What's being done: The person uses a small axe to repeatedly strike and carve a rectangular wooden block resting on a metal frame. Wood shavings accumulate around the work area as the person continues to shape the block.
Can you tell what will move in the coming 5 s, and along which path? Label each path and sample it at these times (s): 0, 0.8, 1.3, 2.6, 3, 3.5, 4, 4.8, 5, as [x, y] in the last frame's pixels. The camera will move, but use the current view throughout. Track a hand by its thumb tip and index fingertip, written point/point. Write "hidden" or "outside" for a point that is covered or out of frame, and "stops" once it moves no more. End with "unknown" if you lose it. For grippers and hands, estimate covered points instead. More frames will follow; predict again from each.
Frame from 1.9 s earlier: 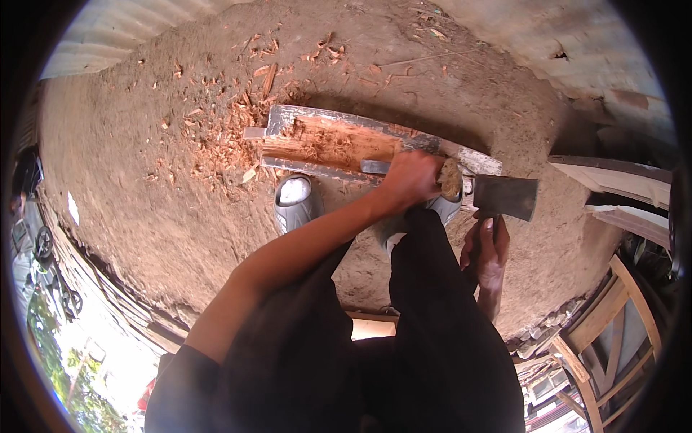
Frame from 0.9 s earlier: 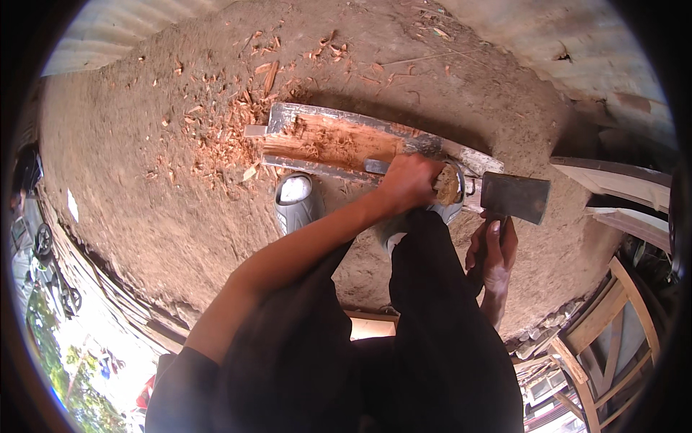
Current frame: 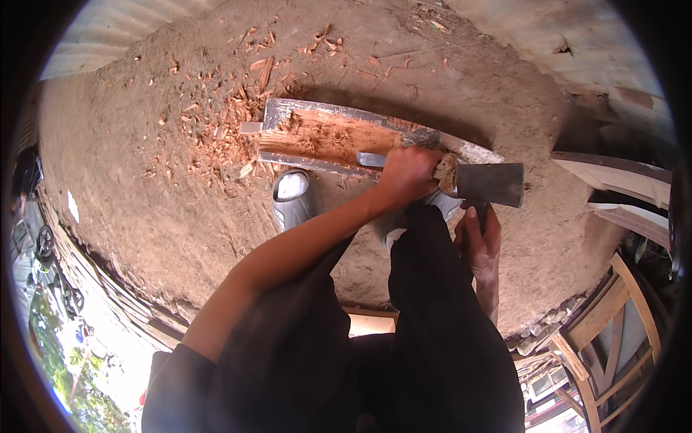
small axe with dark handle: [486, 187] [491, 186] [501, 186] [488, 190] [481, 190] [486, 194] [497, 191] [474, 196] [500, 194]
left hand: [439, 176]/[435, 167] [434, 193]/[431, 176] [436, 173]/[430, 163] [428, 179]/[429, 170] [426, 177]/[424, 167] [427, 184]/[427, 173] [423, 187]/[425, 173] stops
right hand: [471, 206]/[463, 206] [480, 205]/[469, 205] [484, 205]/[472, 202] [470, 205]/[464, 209] [471, 207]/[466, 207] [469, 206]/[462, 211] [482, 207]/[475, 214] [455, 211]/[455, 215] [486, 210]/[478, 212]

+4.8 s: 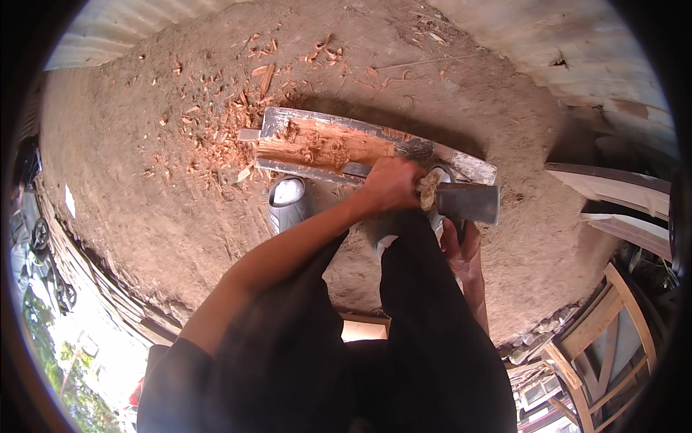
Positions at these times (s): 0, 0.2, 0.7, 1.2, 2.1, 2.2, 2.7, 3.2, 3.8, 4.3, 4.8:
small axe with dark handle: [465, 205] [491, 203] [509, 206] [509, 205] [456, 197] [460, 196] [483, 201] [502, 197] [455, 196] [460, 203] [486, 203]
flat chisel with frayed wooden handle: [361, 170] [360, 169] [360, 169] [360, 169] [351, 168] [351, 168] [352, 169] [350, 168] [349, 166] [337, 167] [364, 164]
left hand: [417, 196]/[419, 183] [413, 194]/[417, 180] [412, 196]/[415, 181] [413, 199]/[413, 184] [409, 195]/[412, 178] [408, 194]/[411, 177] [407, 195]/[407, 178] [405, 193]/[403, 179] [406, 190]/[411, 169] [393, 193]/[404, 177] [415, 200]/[427, 182]
right hand: [446, 219]/[447, 223] [477, 219]/[469, 220] [489, 217]/[477, 221] [477, 217]/[471, 220] [445, 221]/[451, 214] [449, 221]/[454, 213] [462, 227]/[468, 221] [468, 220]/[473, 216] [446, 217]/[453, 210] [439, 228]/[446, 216] [455, 230]/[464, 220]

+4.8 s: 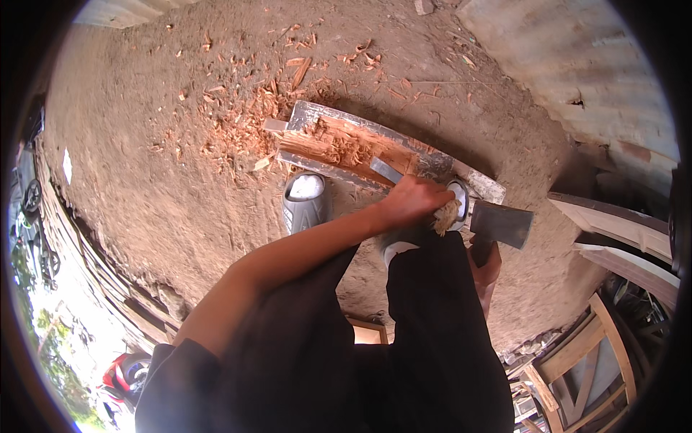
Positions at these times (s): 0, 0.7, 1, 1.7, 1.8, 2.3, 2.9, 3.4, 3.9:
small axe with dark handle: [496, 224] [511, 235] [472, 222] [503, 237] [500, 237] [503, 241] [496, 226] [487, 216] [477, 214]
flat chisel with frayed wooden handle: [389, 172] [381, 170] [367, 159] [402, 171] [400, 170] [397, 167] [390, 161] stops
left hand: [433, 213]/[446, 198] [425, 208]/[437, 194] [406, 198]/[422, 182] [436, 214]/[447, 204] [433, 213]/[445, 204] [438, 207]/[445, 196] [436, 192]/[438, 184] stops
right hand: [465, 246]/[474, 238] [469, 241]/[477, 237] [454, 238]/[459, 233] [471, 252]/[479, 245] [469, 253]/[478, 245] [466, 248]/[475, 241] [457, 235]/[466, 228] [460, 232]/[472, 226] [460, 227]/[469, 220]

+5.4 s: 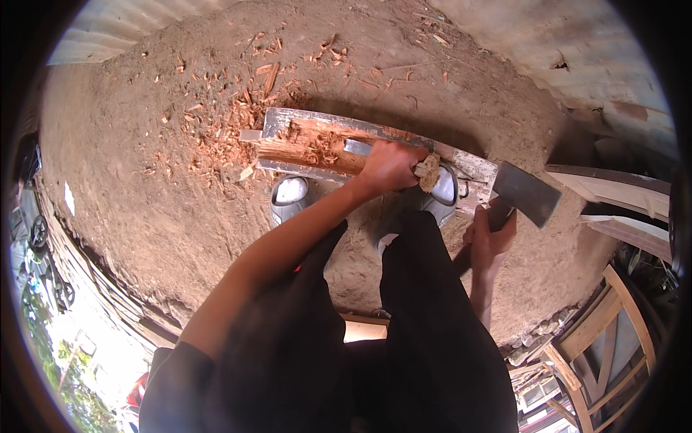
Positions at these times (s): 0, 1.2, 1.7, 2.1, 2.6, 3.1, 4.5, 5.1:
small axe with dark handle: [519, 195] [512, 193] [514, 168] [497, 161] [495, 163] [476, 164] [475, 181] [470, 171]
left hand: [421, 174]/[419, 163] [424, 163]/[420, 151] [426, 153]/[420, 143] [425, 152]/[419, 141] [419, 157]/[413, 147] [415, 170]/[414, 152] [430, 168]/[419, 156] [430, 167]/[419, 155]
right hand: [477, 208]/[486, 202] [475, 213]/[481, 209] [496, 184]/[487, 181] [482, 183]/[473, 181] [484, 183]/[472, 181] [474, 191]/[459, 189] [465, 201]/[458, 201] [463, 193]/[459, 197]

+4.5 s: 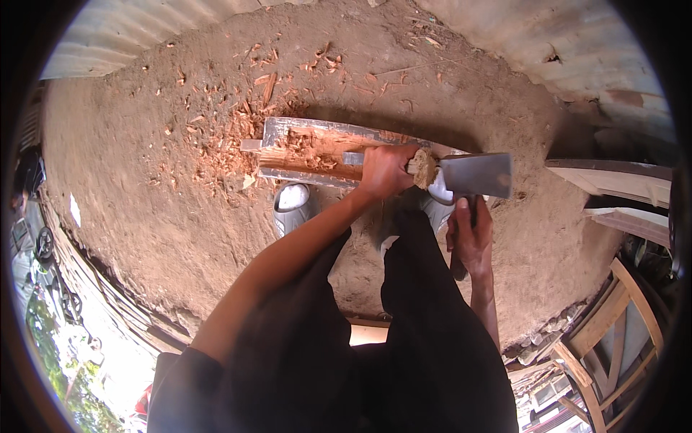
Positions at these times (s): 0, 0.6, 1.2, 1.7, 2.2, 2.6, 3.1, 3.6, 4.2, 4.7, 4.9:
small axe with dark handle: [472, 179] [467, 169] [465, 170] [505, 173] [460, 163] [486, 159] [492, 175] [496, 176] [499, 194] [481, 210] [492, 201]
left hand: [428, 169]/[416, 158] [428, 167]/[416, 156] [424, 169]/[417, 158] [418, 166]/[414, 155] [410, 164]/[409, 153] [412, 162]/[411, 149] [409, 162]/[409, 148] [425, 185]/[423, 170] [423, 193]/[425, 178] [425, 178]/[422, 166] [424, 179]/[419, 168]
right hand: [463, 199]/[457, 200] [460, 191]/[457, 196] [464, 196]/[457, 202] [487, 190]/[476, 193] [457, 190]/[452, 198] [479, 182]/[469, 191] [467, 186]/[458, 190] [494, 193]/[476, 197] [470, 214]/[469, 209] [454, 223]/[460, 212] [458, 218]/[460, 212]

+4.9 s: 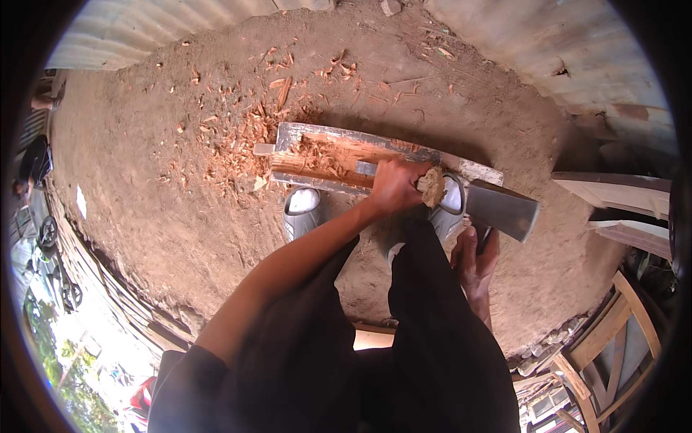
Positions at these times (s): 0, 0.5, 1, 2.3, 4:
small axe with dark handle: [496, 211] [467, 195] [463, 199] [468, 199] [503, 199]
left hand: [430, 187]/[426, 177] [425, 185]/[420, 174] [423, 189]/[416, 177] [418, 177]/[414, 166] [411, 189]/[413, 174]
right hand: [463, 227]/[465, 221] [461, 217]/[461, 213] [453, 224]/[461, 212] [455, 216]/[458, 208] [468, 210]/[465, 213]

